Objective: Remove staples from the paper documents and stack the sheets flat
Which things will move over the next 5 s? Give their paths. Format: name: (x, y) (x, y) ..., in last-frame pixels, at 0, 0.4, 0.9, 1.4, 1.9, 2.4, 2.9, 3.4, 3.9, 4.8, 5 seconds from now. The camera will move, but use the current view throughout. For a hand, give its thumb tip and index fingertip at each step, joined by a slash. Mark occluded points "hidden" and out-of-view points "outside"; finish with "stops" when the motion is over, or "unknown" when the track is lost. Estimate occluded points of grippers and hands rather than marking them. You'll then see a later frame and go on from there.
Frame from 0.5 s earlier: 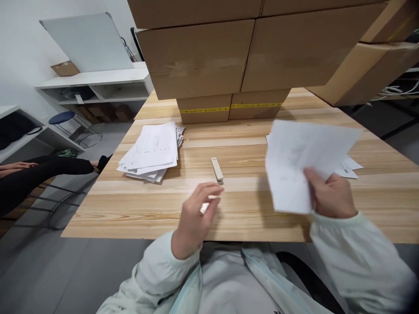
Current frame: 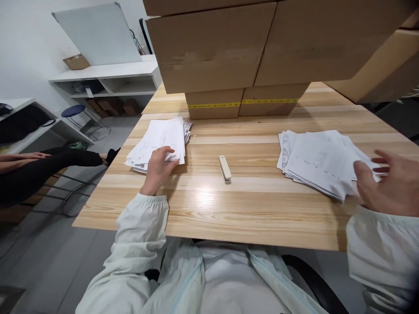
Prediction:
white printed paper sheet: (162, 140) (162, 140) (161, 141) (161, 141) (161, 140) (161, 140) (161, 140) (162, 140) (188, 174) (266, 206) (274, 203)
left hand: (176, 161)/(173, 153) (176, 159)/(173, 153) (170, 152)/(171, 153) (162, 152)/(165, 150) (173, 162)/(172, 154) (171, 159)/(170, 155) (170, 158)/(170, 155) (152, 151)/(154, 152) (213, 216)/(219, 214) (234, 199)/(242, 189) (237, 199)/(245, 185)

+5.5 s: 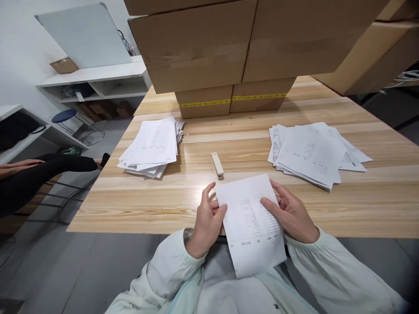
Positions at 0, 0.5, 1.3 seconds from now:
white printed paper sheet: (251, 223) (250, 207) (249, 209)
left hand: (229, 203)/(217, 187) (227, 201)/(227, 196) (227, 200)/(229, 194)
right hand: (264, 198)/(260, 181) (256, 182)/(255, 167) (216, 146)/(215, 148)

